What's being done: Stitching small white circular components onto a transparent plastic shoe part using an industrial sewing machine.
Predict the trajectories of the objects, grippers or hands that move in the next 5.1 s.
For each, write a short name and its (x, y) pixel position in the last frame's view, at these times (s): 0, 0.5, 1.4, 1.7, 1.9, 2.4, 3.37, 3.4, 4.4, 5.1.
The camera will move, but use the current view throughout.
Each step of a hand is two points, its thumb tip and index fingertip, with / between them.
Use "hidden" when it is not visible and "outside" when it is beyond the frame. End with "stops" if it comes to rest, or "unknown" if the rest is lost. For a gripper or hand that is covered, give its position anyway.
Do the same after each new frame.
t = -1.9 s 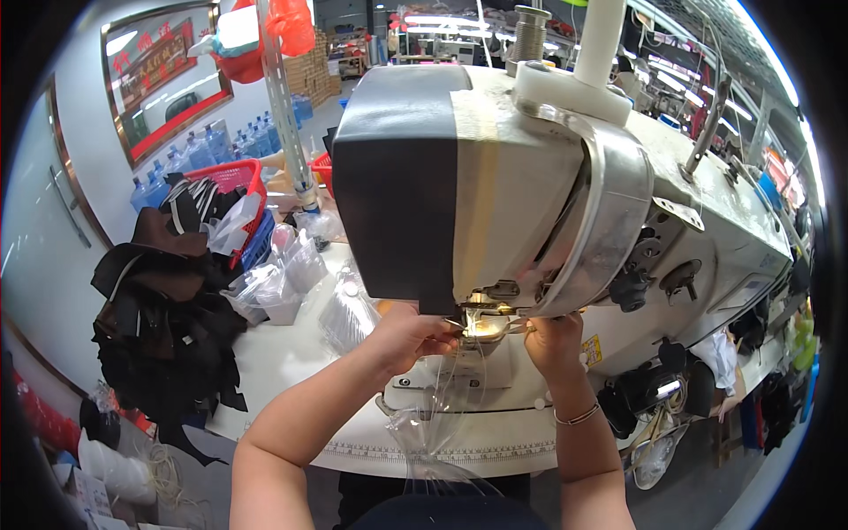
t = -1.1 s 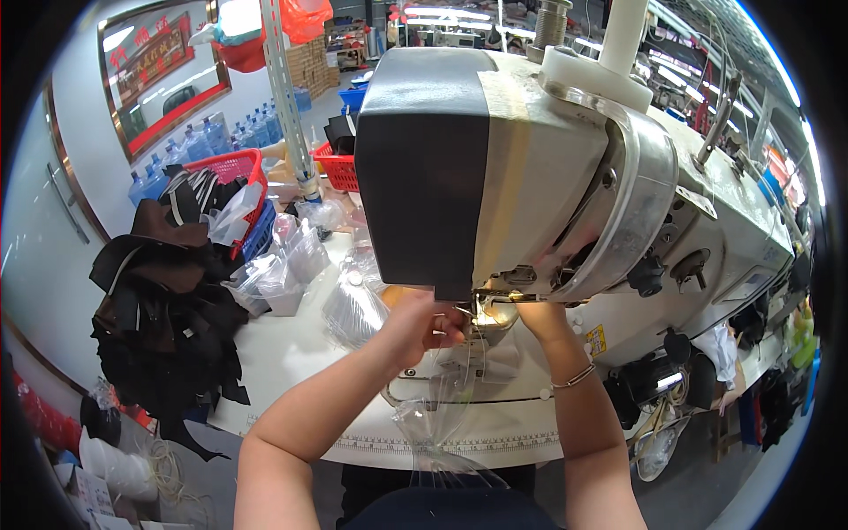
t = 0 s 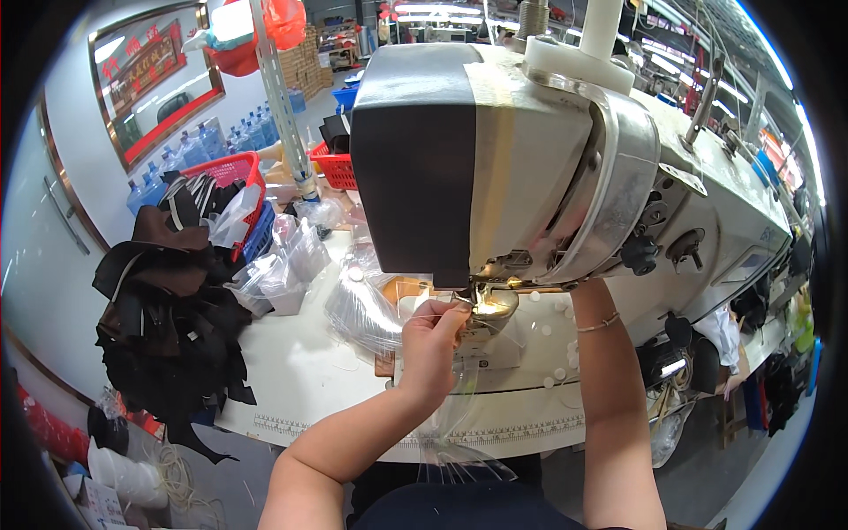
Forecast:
small thread snips: hidden hidden (501, 358) (512, 342) (517, 348) (530, 362) (568, 349) (570, 346) hidden (539, 353)
left hand: (463, 308)/(461, 311) (376, 277)/(358, 269) (460, 292)/(464, 287) (459, 303)/(468, 310) (462, 304)/(468, 314) (435, 292)/(427, 288) (459, 288)/(463, 285) (459, 287)/(463, 284) (460, 304)/(465, 310) (451, 295)/(455, 293)
right hand: (547, 255)/(546, 249) (543, 247)/(544, 240) (510, 335)/(495, 312) (515, 328)/(499, 300) (513, 340)/(496, 324) (526, 335)/(521, 328) (545, 341)/(552, 345) (548, 341)/(555, 344) (572, 235)/(563, 246) (509, 347)/(511, 354)

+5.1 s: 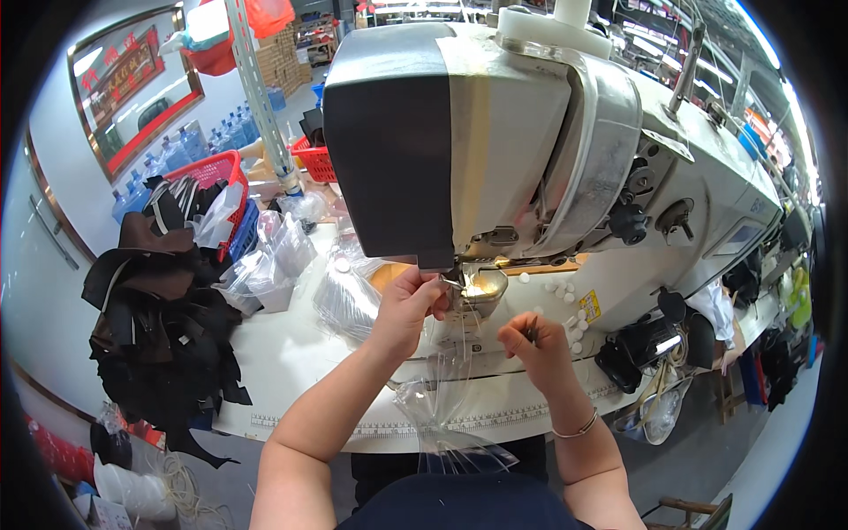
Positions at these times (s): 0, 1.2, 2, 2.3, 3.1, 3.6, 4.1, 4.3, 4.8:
small thread snips: (531, 335) hidden (563, 307) (537, 369) (418, 373) (404, 381) (470, 385) (543, 385) (421, 410)
small white round bobbin: hidden hidden hidden (358, 283) (371, 379) (383, 381) (406, 392) (407, 403) (393, 408)
left hand: (439, 281)/(444, 280) (447, 302)/(445, 305) (446, 285)/(445, 280) (352, 286)/(348, 284) (364, 377)/(353, 365) (383, 388)/(372, 371) (402, 396)/(385, 376) (401, 421)/(402, 422) (384, 410)/(395, 430)
right hand: (501, 331)/(504, 339) (530, 229)/(524, 229) (549, 280)/(548, 284) (511, 360)/(515, 359) (391, 378)/(404, 354) (412, 391)/(410, 374) (443, 375)/(444, 359) (575, 388)/(581, 347) (426, 421)/(424, 403)

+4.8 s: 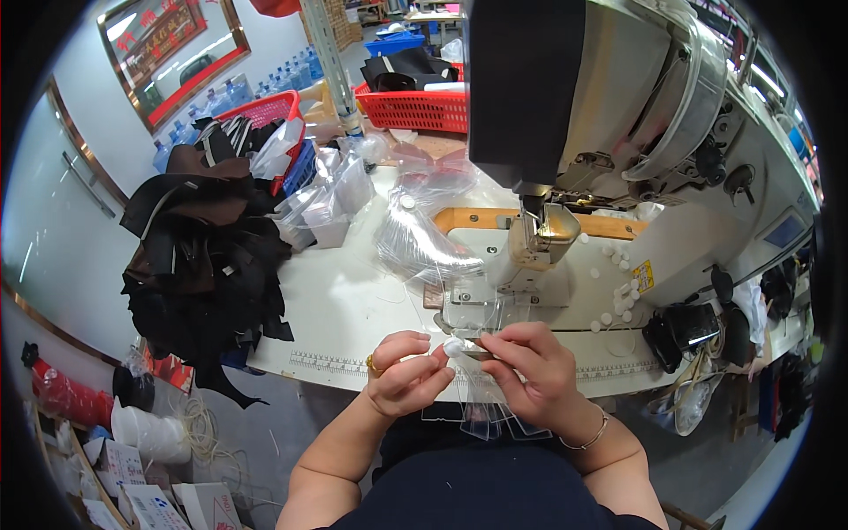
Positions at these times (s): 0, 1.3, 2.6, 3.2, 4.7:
small thread snips: (485, 350) (486, 349) (488, 348) (546, 325) (616, 326)
small white round bobbin: (453, 347) (461, 357) (465, 354) (404, 322) hidden
left hand: (442, 350)/(454, 370) (448, 357)/(454, 377) (453, 358)/(456, 375) (390, 315)/(405, 301) (495, 307)/(499, 294)
right hand: (488, 363)/(490, 341) (496, 358)/(495, 338) (493, 355)/(489, 339) (544, 334)/(548, 306) (606, 327)/(613, 321)

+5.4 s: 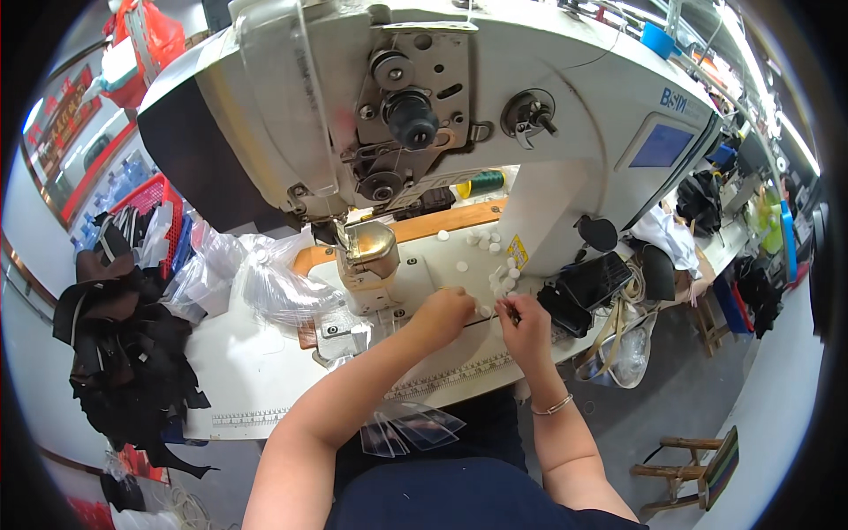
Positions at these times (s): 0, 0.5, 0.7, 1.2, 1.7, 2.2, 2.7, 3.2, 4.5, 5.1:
small thread snips: (511, 313) (490, 327) (500, 321) (475, 346) (394, 386) (418, 373) (434, 356) (388, 367) (387, 374) (393, 373)
small white round bobbin: (484, 311) (465, 315) (467, 318) hidden hidden hidden hidden (357, 387) (356, 390) (352, 394)
left hand: (469, 319)/(472, 312) (458, 314)/(462, 319) (462, 313)/(463, 316) (341, 350)/(333, 337) (355, 387)/(343, 375) (367, 423)/(372, 388) (319, 404)/(326, 385) (342, 393)/(345, 384) (352, 399)/(350, 394) (343, 396)/(345, 393)
right hand: (501, 310)/(505, 304) (466, 326)/(471, 316) (473, 322)/(472, 318) (452, 345)/(453, 343) (387, 377)/(385, 370) (387, 368)/(385, 363) (400, 358)/(396, 353) (365, 389)/(369, 386) (366, 400)/(362, 390) (374, 391)/(361, 390)

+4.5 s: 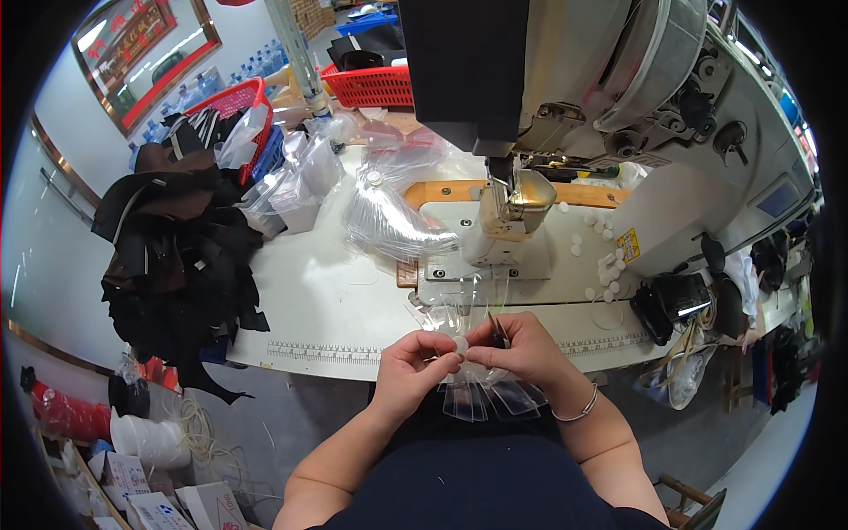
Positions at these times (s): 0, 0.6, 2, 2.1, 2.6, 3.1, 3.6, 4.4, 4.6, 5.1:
small thread snips: (500, 334) (506, 334) (500, 342) (500, 342) (497, 339) (497, 333) (514, 292) (537, 227) (544, 223) (559, 214)
small white round bobbin: (460, 344) (454, 347) (456, 353) (456, 353) (456, 352) (459, 351) (469, 317) (487, 214) hidden hidden
left hand: (453, 353)/(450, 347) (443, 348)/(444, 345) (450, 355)/(444, 352) (450, 355)/(442, 351) (450, 355)/(434, 331) (453, 353)/(443, 329) (458, 318)/(456, 314) (476, 214)/(477, 217) (487, 197)/(489, 202) (484, 191)/(490, 202)
right hand: (471, 357)/(467, 345) (483, 350)/(465, 346) (471, 366)/(463, 352) (470, 366)/(462, 352) (469, 362)/(466, 353) (468, 350)/(472, 353) (498, 297)/(511, 276) (560, 217)/(550, 198) (570, 203)/(562, 186) (569, 203)/(562, 188)

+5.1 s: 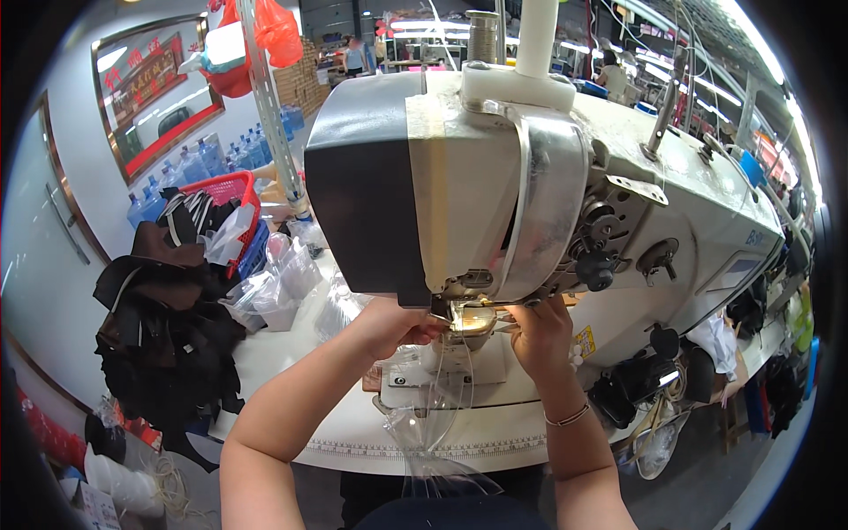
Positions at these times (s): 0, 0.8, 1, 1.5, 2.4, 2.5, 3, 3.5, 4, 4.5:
small thread snips: (507, 327) hidden hidden hidden (502, 366) (505, 358) (500, 357) (495, 356) (490, 355) (483, 390)
left hand: (438, 310)/(444, 318) (436, 318)/(443, 319) (439, 320)/(442, 315) (444, 317)/(444, 318) (440, 322)/(437, 325) (442, 322)/(437, 326) (449, 334)/(442, 343) (441, 321)/(437, 294) (442, 314)/(437, 316) (441, 317)/(444, 322)
right hand: (518, 315)/(510, 303) (515, 306)/(512, 300) (515, 298)/(512, 288) (499, 282)/(497, 272) (507, 344)/(492, 324) (512, 337)/(495, 319) (501, 298)/(495, 283) (528, 284)/(527, 265) (501, 334)/(486, 316) (484, 359)/(475, 347)

